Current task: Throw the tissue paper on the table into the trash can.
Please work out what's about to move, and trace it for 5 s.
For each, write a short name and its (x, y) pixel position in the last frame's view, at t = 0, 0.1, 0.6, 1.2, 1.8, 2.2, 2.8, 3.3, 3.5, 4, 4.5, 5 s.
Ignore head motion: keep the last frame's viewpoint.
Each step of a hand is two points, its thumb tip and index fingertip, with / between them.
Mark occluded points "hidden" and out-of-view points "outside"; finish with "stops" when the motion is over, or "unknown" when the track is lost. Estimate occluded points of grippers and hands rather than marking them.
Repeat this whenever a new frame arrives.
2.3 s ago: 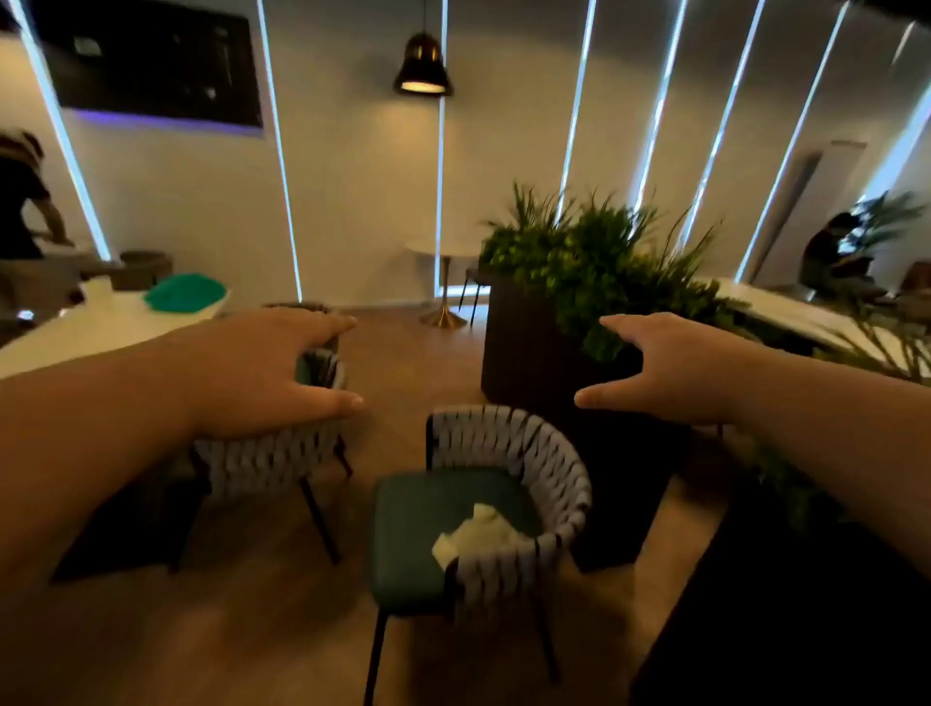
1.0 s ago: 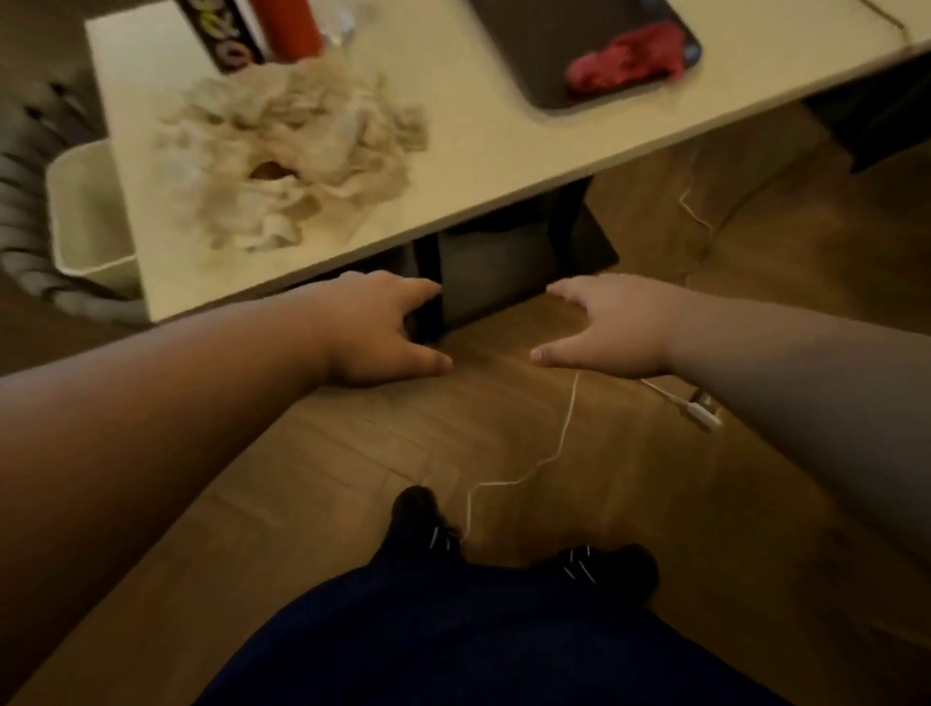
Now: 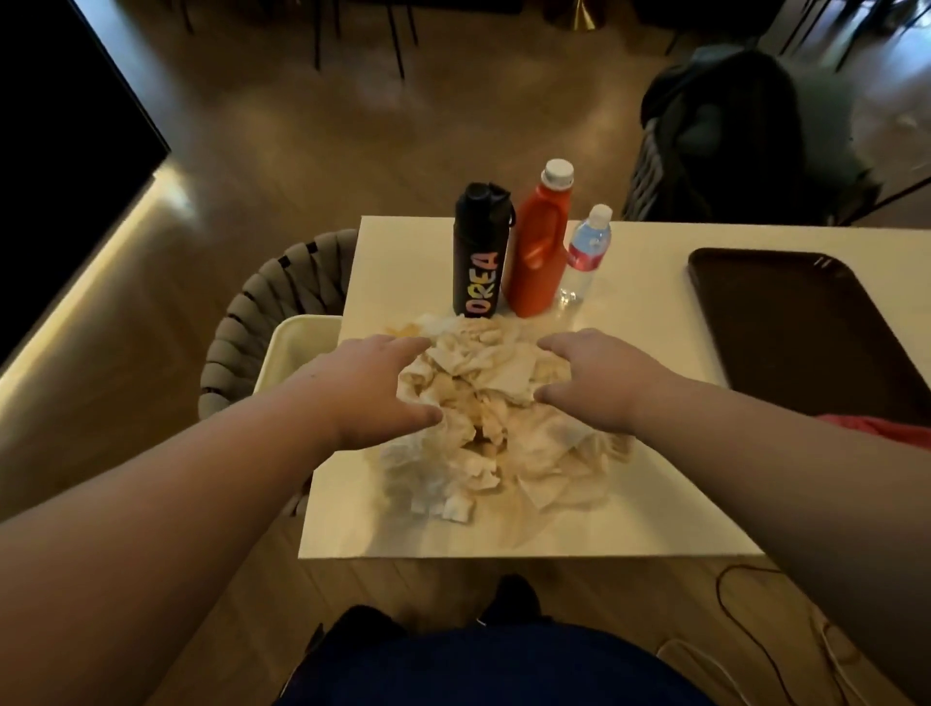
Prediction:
crumpled white tissue: (419, 381) (419, 381) (419, 381) (412, 379) (427, 369) (368, 329) (276, 322) (282, 388) hidden hidden hidden hidden
large damp white tissue: hidden hidden hidden hidden hidden (514, 375) (455, 276) (416, 276) (397, 280) (344, 321) (293, 362) hidden
flat stained tissue: (509, 371) (509, 371) (509, 371) (509, 371) (509, 371) (509, 371) (509, 371) (509, 371) (509, 371) (509, 371) (509, 371) (466, 382)
left hand: (445, 408)/(430, 333) (436, 393)/(428, 322) (402, 379)/(413, 321) (410, 381)/(416, 343) (417, 345)/(429, 342) (370, 284)/(375, 284) (255, 298)/(264, 292) (299, 337)/(295, 303) (367, 304)/(363, 236) (329, 303)/(333, 301) (280, 367)/(283, 337) (436, 358)/(454, 320)
right hand: (531, 392)/(537, 337) (524, 379)/(530, 330) (496, 379)/(519, 350) (508, 366)/(517, 352) (502, 358)/(511, 341) (513, 354)/(504, 357) (481, 267)/(467, 256) (441, 262)/(430, 250) (419, 275)/(402, 264) (424, 303)/(417, 292) (513, 357)/(510, 349) (558, 394)/(552, 380)

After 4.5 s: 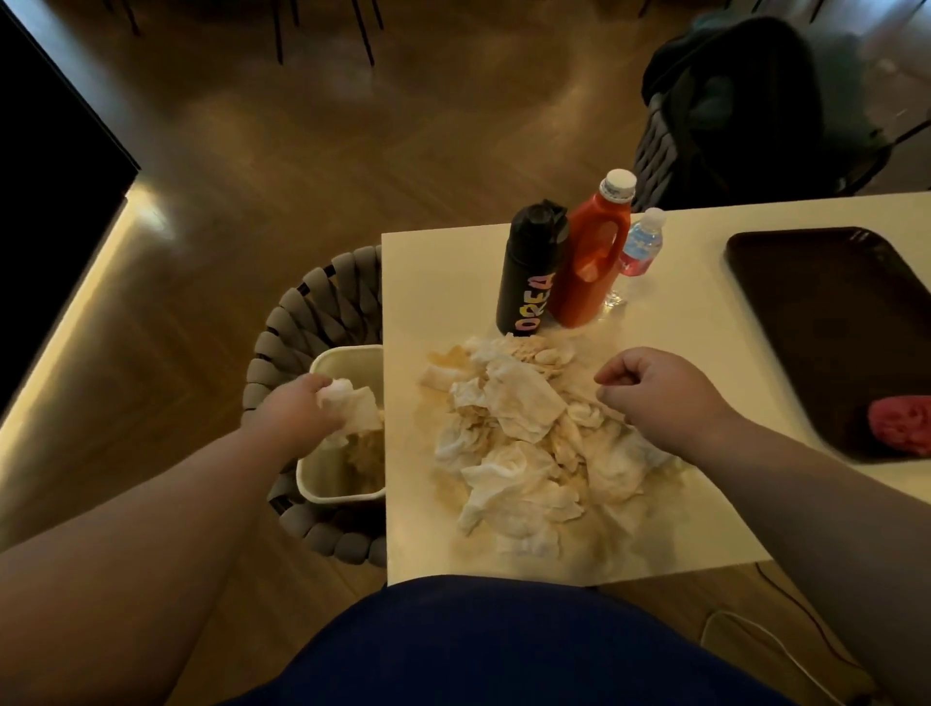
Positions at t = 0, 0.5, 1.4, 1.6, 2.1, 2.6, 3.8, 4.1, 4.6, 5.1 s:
flat stained tissue: (524, 399) (535, 401) (534, 378) (513, 383) (448, 375) (363, 398) hidden hidden hidden hidden
damp white tissue: (618, 463) (618, 463) (627, 464) (627, 464) (582, 378) (538, 356) (420, 381) (357, 413) hidden hidden
large crumpled tissue: (512, 486) (512, 486) (512, 486) (512, 486) (512, 486) (512, 486) (512, 486) (512, 486) (512, 486) (534, 479)
left hand: (340, 418)/(335, 383) (510, 394)/(520, 350) (489, 353)/(504, 349) (467, 359)/(483, 352) (425, 354)/(431, 350) (346, 383)/(347, 382) (391, 380)/(396, 389) (342, 416)/(334, 398) (523, 494)/(539, 422) (503, 464)/(531, 462)
right hand: (599, 389)/(595, 382) (644, 420)/(631, 404) (642, 461)/(636, 425) (660, 446)/(638, 445) (615, 372)/(618, 369) (572, 338)/(570, 328) (510, 381)/(507, 359) (580, 397)/(580, 379) (620, 445)/(607, 433) (647, 492)/(644, 453)

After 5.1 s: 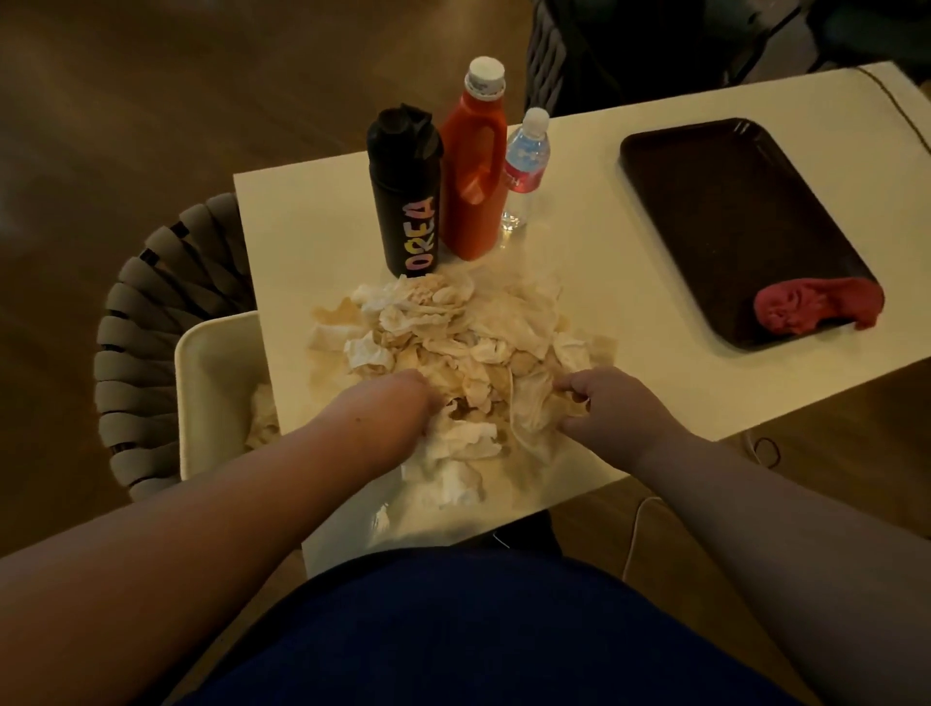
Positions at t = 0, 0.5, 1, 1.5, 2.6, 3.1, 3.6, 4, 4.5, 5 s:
large crumpled tissue: (444, 429) (397, 358) (334, 333) (254, 340) hidden hidden hidden hidden hidden hidden
folded damp tissue: (538, 408) (527, 411) (493, 329) (444, 291) (276, 356) (218, 396) hidden hidden hidden hidden
soggy white tissue: hidden (412, 436) (412, 436) (412, 436) (412, 436) (412, 436) (412, 436) (412, 436) (424, 433) (385, 384)
left hand: (408, 421)/(439, 412) (349, 365)/(355, 361) (302, 349)/(296, 355) (237, 364)/(235, 353) (296, 355)/(288, 327) (225, 414)/(172, 332) (307, 397)/(305, 373) (420, 439)/(439, 400) (421, 419)/(432, 411) (359, 387)/(376, 360)
right hand: (558, 419)/(553, 380) (545, 404)/(533, 403) (511, 311)/(510, 312) (463, 281)/(464, 280) (360, 322)/(354, 306) (428, 331)/(424, 317) (469, 355)/(462, 335) (471, 437)/(467, 405) (485, 462)/(482, 431) (447, 484)/(436, 443)

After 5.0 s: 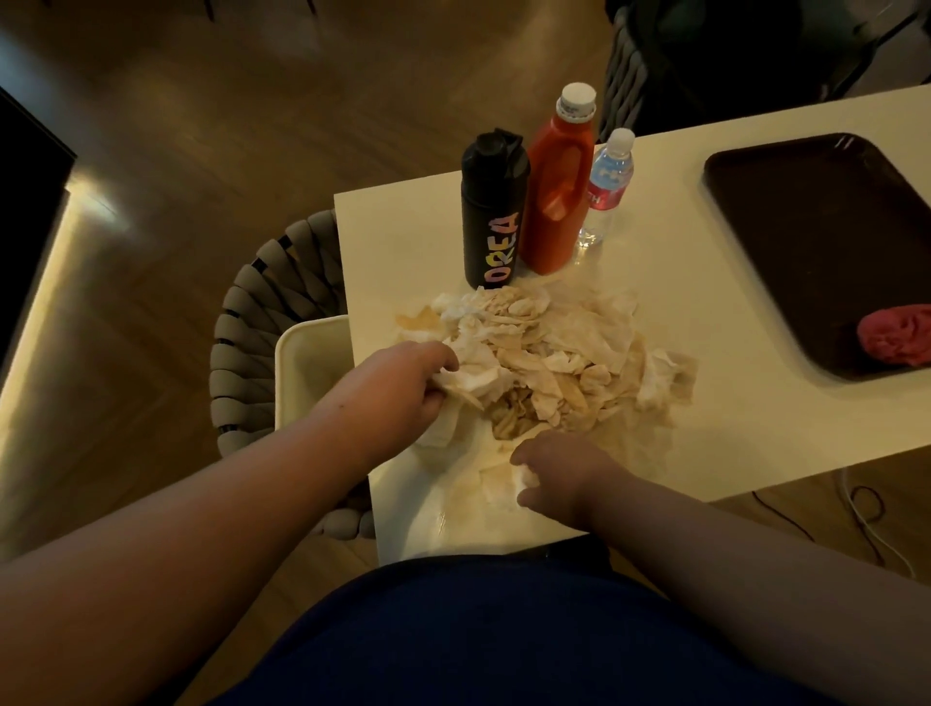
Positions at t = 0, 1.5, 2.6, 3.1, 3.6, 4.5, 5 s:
soggy white tissue: (465, 384) (314, 401) hidden hidden hidden hidden hidden
small folded white tissue: (512, 483) (518, 314) (448, 332) (317, 371) hidden hidden hidden
twisted wet tissue: hidden (455, 333) (455, 333) (455, 333) (455, 333) (503, 326) (486, 328)
left hand: (442, 385)/(458, 362) (289, 388)/(293, 381) (434, 346)/(446, 333) (290, 378)/(296, 374) (379, 388)/(362, 313) (472, 338)/(482, 332) (444, 336)/(444, 323)
right hand: (515, 489)/(505, 449) (543, 311)/(534, 294) (460, 341)/(452, 316) (523, 349)/(521, 327) (565, 357)/(567, 327) (647, 394)/(653, 364) (588, 331)/(603, 313)

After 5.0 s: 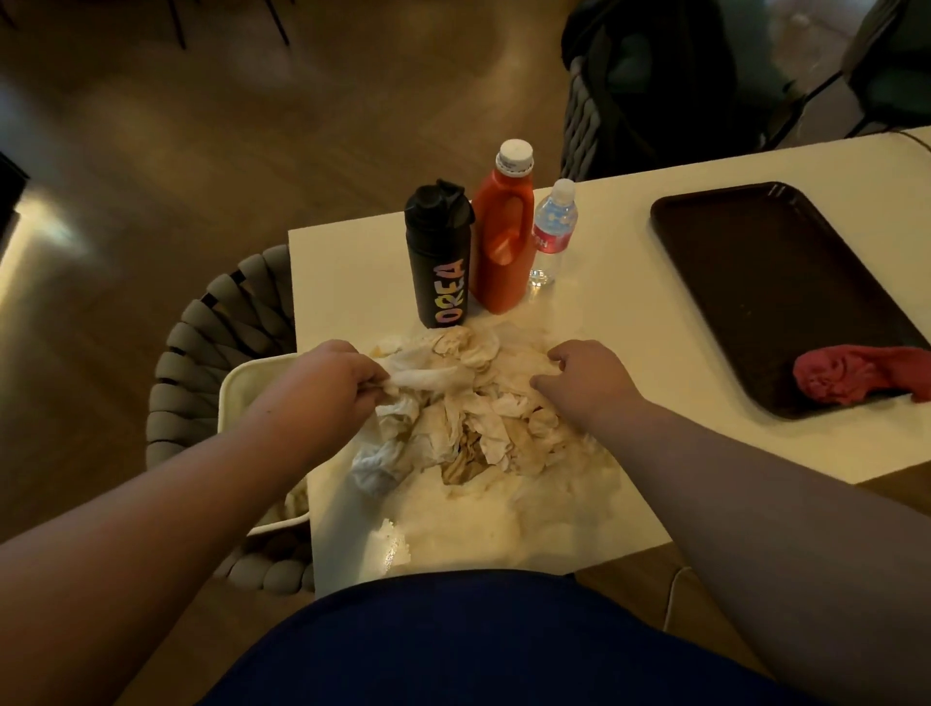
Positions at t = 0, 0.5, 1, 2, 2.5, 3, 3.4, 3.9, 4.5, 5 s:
twisted wet tissue: (426, 377) (402, 388) (371, 365) (238, 424) hidden hidden hidden hidden hidden hidden
thin wet tissue: (553, 367) (524, 366) (508, 333) (453, 407) (411, 392) (372, 396) (265, 440) hidden hidden hidden
small crumpled stained tissue: hidden hidden hidden (392, 401) (392, 401) (392, 401) (392, 401) (392, 401) (409, 404) (419, 402)
left hand: (385, 385)/(387, 370) (361, 393)/(365, 377) (337, 364)/(342, 350) (220, 397)/(225, 389) (305, 427)/(277, 355) (350, 394)/(363, 358) (248, 419)/(259, 405) (323, 436)/(319, 363) (406, 413)/(419, 376) (407, 409)/(417, 398)
right hand: (535, 375)/(551, 356) (541, 373)/(545, 383) (545, 344)/(550, 358) (458, 392)/(429, 346) (422, 372)/(423, 349) (375, 393)/(385, 364) (471, 385)/(477, 364) (547, 413)/(548, 389) (575, 437)/(575, 413) (601, 456)/(602, 434)

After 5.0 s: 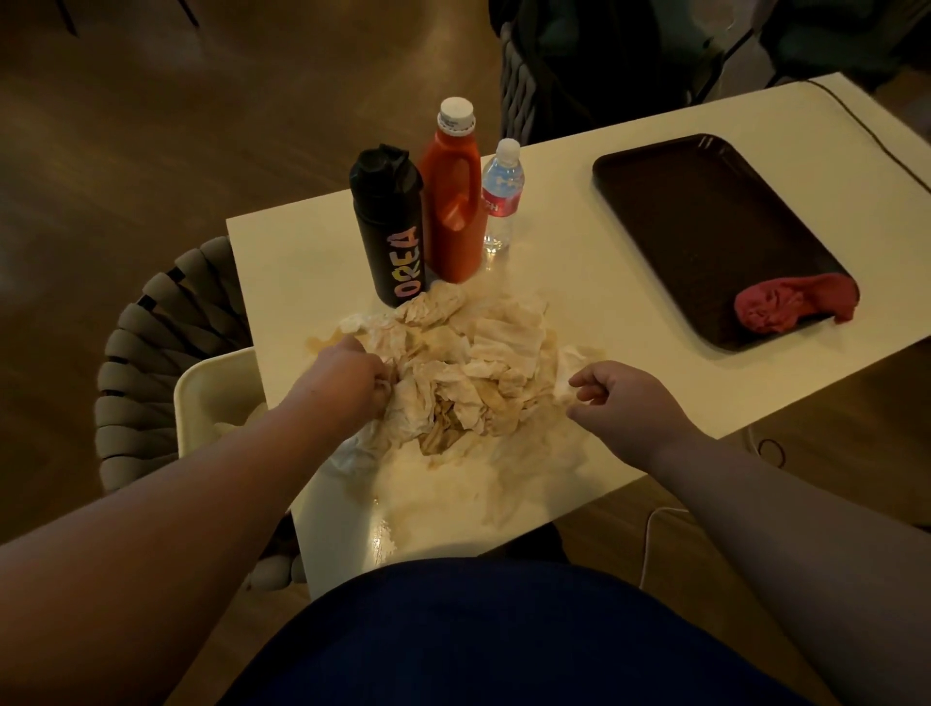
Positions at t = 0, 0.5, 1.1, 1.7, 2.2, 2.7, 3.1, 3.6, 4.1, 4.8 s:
small crumpled stained tissue: (388, 378) (369, 368) (333, 375) (247, 395) (245, 430) hidden hidden hidden hidden hidden
folded wet beige tissue: (573, 367) (573, 367) (509, 315) (386, 340) (295, 388) (302, 355) (248, 376) (182, 437) hidden hidden
left hand: (377, 385)/(386, 374) (346, 351)/(356, 343) (307, 357)/(316, 351) (228, 388)/(234, 376) (223, 431)/(222, 404) (338, 386)/(328, 330) (420, 381)/(418, 357) (246, 403)/(250, 394) (266, 426)/(250, 379) (364, 444)/(376, 434)
right hand: (571, 404)/(570, 384) (539, 340)/(543, 321) (528, 327)/(513, 304) (495, 325)/(492, 319) (467, 337)/(453, 338) (461, 351)/(440, 314) (416, 372)/(413, 339) (452, 358)/(452, 334) (499, 362)/(500, 337) (536, 427)/(536, 420)

